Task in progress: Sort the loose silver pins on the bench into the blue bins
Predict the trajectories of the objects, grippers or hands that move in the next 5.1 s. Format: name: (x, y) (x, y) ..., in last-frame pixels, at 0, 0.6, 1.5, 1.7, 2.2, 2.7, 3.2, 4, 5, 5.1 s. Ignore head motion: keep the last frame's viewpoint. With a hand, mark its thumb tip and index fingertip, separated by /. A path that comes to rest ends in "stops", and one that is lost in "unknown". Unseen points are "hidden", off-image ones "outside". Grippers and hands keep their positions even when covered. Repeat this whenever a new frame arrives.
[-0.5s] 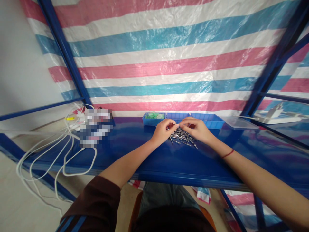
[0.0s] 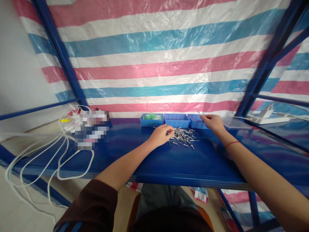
silver pin: hidden hidden (175, 128) (176, 129) (174, 127) (175, 126) (201, 114) hidden hidden hidden
left hand: (173, 132)/(174, 132) (173, 134)/(174, 135) (175, 131)/(175, 135) (177, 133)/(177, 135) (177, 131)/(176, 130) (175, 128)/(172, 127) (173, 127)/(172, 125) (172, 133)/(175, 133) stops
right hand: (200, 115)/(201, 120) (184, 135)/(185, 137) (177, 128)/(175, 128) (176, 128)/(176, 129) (176, 129)/(175, 129) (179, 126)/(178, 129) (200, 116)/(202, 123) (177, 135)/(176, 137) (176, 130)/(175, 129) (176, 130)/(175, 129)

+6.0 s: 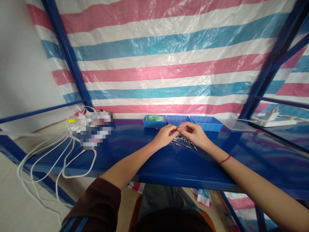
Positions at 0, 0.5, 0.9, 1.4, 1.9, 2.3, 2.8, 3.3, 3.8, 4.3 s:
silver pin: (177, 129) (178, 128) (198, 115) hidden hidden hidden hidden hidden hidden hidden
silver pin: hidden hidden hidden hidden hidden (178, 130) (177, 130) (177, 128) (190, 120) hidden
left hand: (179, 132)/(179, 133) (178, 129)/(177, 128) (179, 135)/(178, 129) (182, 144)/(179, 134) (178, 140)/(179, 133) (179, 136)/(180, 135) (179, 133)/(180, 133) (178, 130)/(177, 130) (176, 131)/(176, 125) (176, 135)/(178, 134)
right hand: (179, 130)/(179, 130) (181, 128)/(179, 131) (201, 116)/(200, 120) (184, 135)/(182, 134) (185, 136)/(181, 136) (181, 130)/(178, 130) (179, 129)/(179, 130) (181, 130)/(179, 130) (191, 121)/(191, 125) (187, 134)/(189, 135)

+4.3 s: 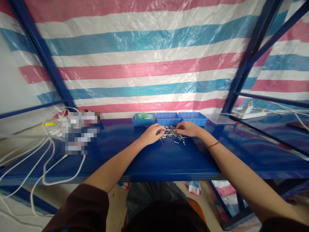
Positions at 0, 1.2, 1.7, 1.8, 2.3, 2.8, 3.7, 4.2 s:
silver pin: hidden hidden (165, 129) (164, 129) (165, 127) (171, 120) hidden hidden
left hand: (164, 132)/(166, 131) (165, 133)/(166, 127) (166, 132)/(166, 130) (165, 131)/(165, 130) (167, 130)/(167, 131) (165, 128)/(162, 120) (169, 142)/(170, 132) (169, 144)/(167, 130)
right hand: (174, 130)/(177, 130) (169, 127)/(168, 128) (166, 131)/(166, 131) (166, 130)/(164, 130) (166, 128)/(166, 127) (174, 119)/(174, 125) (175, 133)/(173, 130) (184, 139)/(184, 138)

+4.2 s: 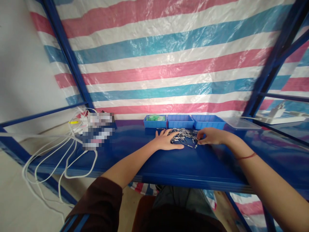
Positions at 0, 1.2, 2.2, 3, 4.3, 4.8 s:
silver pin: hidden (181, 126) (179, 124) (199, 118) hidden hidden
left hand: (182, 147)/(179, 132) (179, 129)/(178, 130) (177, 126)/(178, 125) (186, 144)/(187, 137) (177, 127)/(181, 125) (175, 123)/(177, 125)
right hand: (199, 143)/(199, 142) (183, 127)/(183, 126) (183, 126)/(182, 124) (202, 121)/(200, 119) (183, 131)/(178, 131) (180, 134)/(175, 130)

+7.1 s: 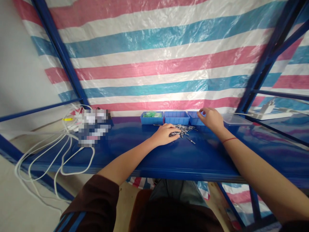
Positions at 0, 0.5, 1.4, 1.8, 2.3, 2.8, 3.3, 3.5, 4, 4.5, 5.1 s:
silver pin: hidden hidden hidden hidden (177, 125) (177, 126) (177, 127) (176, 127) (175, 124) (175, 123) (200, 113)
left hand: (179, 135)/(181, 132) (177, 135)/(179, 135) (177, 137)/(179, 136) (178, 137)/(180, 135) (180, 134)/(181, 132) (180, 131)/(179, 133) (180, 131)/(179, 133) (179, 130)/(179, 131) (175, 126)/(174, 125) (175, 124)/(173, 122) (176, 133)/(177, 133)
right hand: (198, 114)/(200, 116) (183, 141)/(188, 141) (187, 138)/(187, 139) (183, 126)/(179, 127) (179, 124)/(176, 123) (177, 125)/(176, 124) (177, 125)/(178, 127) (177, 125)/(177, 127) (179, 126)/(176, 126) (179, 124)/(178, 126) (196, 114)/(198, 117)

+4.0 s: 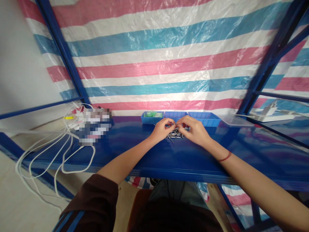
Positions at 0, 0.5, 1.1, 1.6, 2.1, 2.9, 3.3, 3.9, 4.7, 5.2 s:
silver pin: (176, 124) (176, 123) (201, 113) hidden hidden hidden hidden hidden hidden hidden
silver pin: hidden hidden hidden hidden (176, 130) (176, 122) (175, 125) (177, 120) hidden hidden
left hand: (176, 126)/(175, 125) (176, 124)/(173, 122) (177, 134)/(178, 133) (176, 134)/(177, 134) (176, 135)/(177, 132) (174, 123)/(175, 122) (175, 123)/(175, 121) (174, 122)/(176, 121) (174, 135)/(176, 135) (168, 131)/(170, 129)
right hand: (180, 126)/(176, 126) (179, 124)/(179, 127) (197, 114)/(199, 117) (179, 135)/(177, 135) (181, 130)/(177, 131) (177, 124)/(177, 126) (175, 125)/(175, 130) (179, 121)/(180, 121) (192, 122)/(193, 123) (185, 131)/(182, 131)

